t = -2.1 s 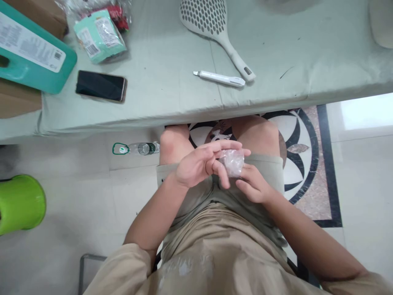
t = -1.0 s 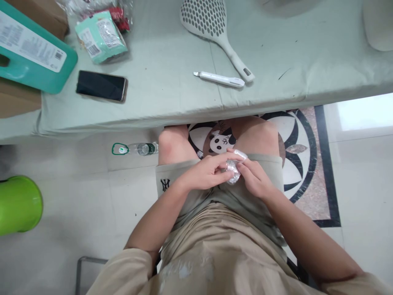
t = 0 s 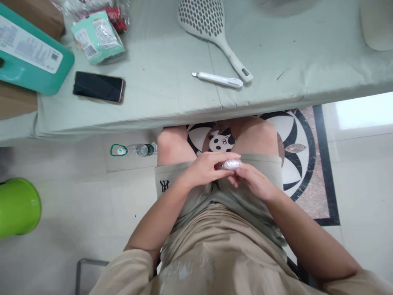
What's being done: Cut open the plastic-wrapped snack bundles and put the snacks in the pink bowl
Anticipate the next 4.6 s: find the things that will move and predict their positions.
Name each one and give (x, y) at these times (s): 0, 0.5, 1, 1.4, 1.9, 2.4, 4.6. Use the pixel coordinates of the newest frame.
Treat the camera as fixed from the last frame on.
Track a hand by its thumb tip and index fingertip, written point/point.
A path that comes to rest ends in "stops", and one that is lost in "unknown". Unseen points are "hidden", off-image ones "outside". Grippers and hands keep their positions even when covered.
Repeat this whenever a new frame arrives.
small folded wad of plastic wrap: (232, 165) (223, 153) (219, 142) (243, 96) (244, 34) outside hidden
snack bundle with mint-green packet and pastry: (98, 37) (98, 37) (98, 37) (98, 37) (98, 37) (98, 37) (124, 10)
left hand: (235, 172)/(240, 159) (234, 163)/(228, 154) (232, 149)/(220, 154) (252, 91)/(246, 100) (252, 6)/(245, 25) outside (125, 24)/(111, 10)
right hand: (232, 167)/(234, 184) (228, 160)/(225, 150) (224, 147)/(222, 148) (236, 102)/(242, 102) (235, 44)/(240, 52) outside unknown

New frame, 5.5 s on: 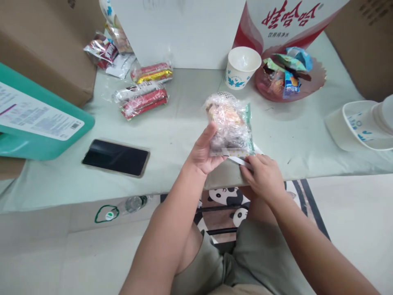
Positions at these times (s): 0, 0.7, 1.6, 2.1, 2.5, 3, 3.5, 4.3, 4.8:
snack bundle with mint-green packet and pastry: (229, 127) (242, 139) (236, 141) (238, 140) (237, 142) (237, 142) (237, 141) (204, 123) (202, 132)
white utility knife: (241, 161) (272, 143) (260, 150) (261, 154) (260, 157) (256, 164) (249, 171) (231, 155) (233, 162)
left hand: (226, 117)/(233, 120) (242, 142)/(241, 120) (243, 144)/(243, 131) (244, 143)/(244, 135) (242, 141)/(241, 135) (239, 141)/(240, 134) (239, 139)/(238, 132) (202, 119)/(187, 98) (206, 127)/(194, 117)
right hand: (243, 165)/(241, 161) (264, 154)/(264, 143) (257, 147)/(255, 131) (256, 150)/(251, 139) (256, 155)/(249, 141) (250, 169)/(244, 158) (242, 178)/(235, 169) (237, 159)/(233, 154) (213, 148)/(209, 144)

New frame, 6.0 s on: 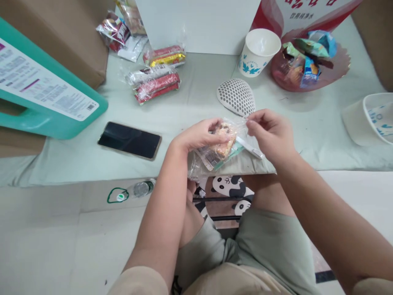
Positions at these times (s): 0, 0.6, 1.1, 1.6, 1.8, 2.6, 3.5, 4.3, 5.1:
snack bundle with mint-green packet and pastry: (221, 146) (214, 131) (212, 123) (213, 122) (215, 124) (220, 128) stops
clear plastic wrap sheet: (222, 143) (213, 138) (212, 138) (219, 136) (225, 133) (223, 136) (225, 127) (220, 129) (227, 131)
left hand: (232, 140)/(226, 132) (219, 114)/(211, 116) (218, 109)/(206, 113) (217, 125)/(205, 96) (215, 126)/(209, 95) (218, 126)/(214, 115) (195, 118)/(197, 108) (200, 114)/(202, 102) (199, 155)/(197, 158)
right hand: (246, 124)/(245, 125) (236, 130)/(240, 131) (218, 136)/(223, 145) (245, 134)/(248, 141) (253, 140)/(257, 146) (232, 123)/(234, 112) (262, 116)/(259, 111) (242, 130)/(236, 117) (257, 153)/(252, 158)

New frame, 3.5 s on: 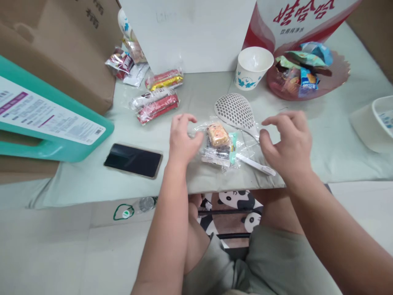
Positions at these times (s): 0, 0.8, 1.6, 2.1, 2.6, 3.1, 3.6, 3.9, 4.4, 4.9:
clear plastic wrap sheet: (223, 143) (219, 145) (226, 149) (218, 148) (223, 147) (232, 152) (228, 159) (226, 160) (222, 158) (221, 159)
left hand: (194, 135)/(196, 126) (198, 132)/(199, 120) (199, 174)/(196, 178) (192, 173)/(189, 175) (212, 180)/(216, 168) (232, 186)/(235, 173) (220, 187)/(197, 193) (216, 167)/(204, 176) (210, 181)/(199, 166) (189, 192)/(188, 191)
right hand: (261, 131)/(257, 125) (241, 147)/(234, 134) (259, 169)/(254, 173) (249, 184)/(247, 166) (261, 172)/(257, 174) (268, 173)/(263, 174) (269, 171)/(264, 171) (265, 176)/(261, 178) (259, 173)/(258, 175) (265, 174)/(267, 177)

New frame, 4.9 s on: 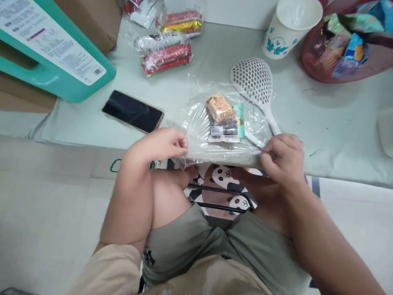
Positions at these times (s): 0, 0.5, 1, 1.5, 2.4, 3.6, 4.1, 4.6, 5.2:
snack bundle with mint-green packet and pastry: (224, 118) (224, 118) (227, 116) (234, 113) (231, 112) (343, 66) outside (375, 22) (361, 29)
left hand: (182, 154)/(182, 153) (216, 103)/(213, 98) (215, 137)/(228, 116) (221, 131)/(235, 119) (219, 92)/(223, 81) (230, 94)/(232, 97) (246, 84)/(246, 87) stops
right hand: (263, 153)/(265, 156) (273, 126)/(272, 125) (230, 121)/(236, 111) (225, 117)/(235, 107) (228, 119)/(238, 103) (361, 68)/(341, 63) outside (342, 47)/(345, 22) (362, 50)/(368, 34)

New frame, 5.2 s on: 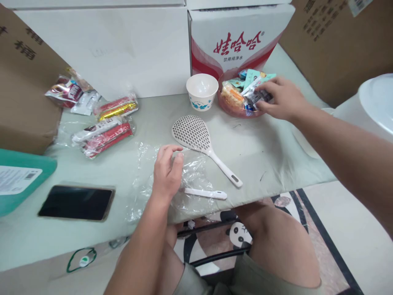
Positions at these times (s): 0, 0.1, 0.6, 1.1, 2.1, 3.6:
clear plastic wrap sheet: (178, 179) (178, 179) (178, 179) (174, 179) (166, 195) (195, 154)
left hand: (180, 153)/(184, 152) (180, 153)/(184, 152) (174, 152)/(179, 151) (151, 166)/(143, 152) (78, 236)/(86, 216) (211, 195)/(213, 187)
right hand: (255, 102)/(254, 93) (254, 106)/(254, 96) (238, 101)/(235, 99) (194, 189)/(188, 185) (196, 184)/(209, 144) (229, 151)/(229, 147)

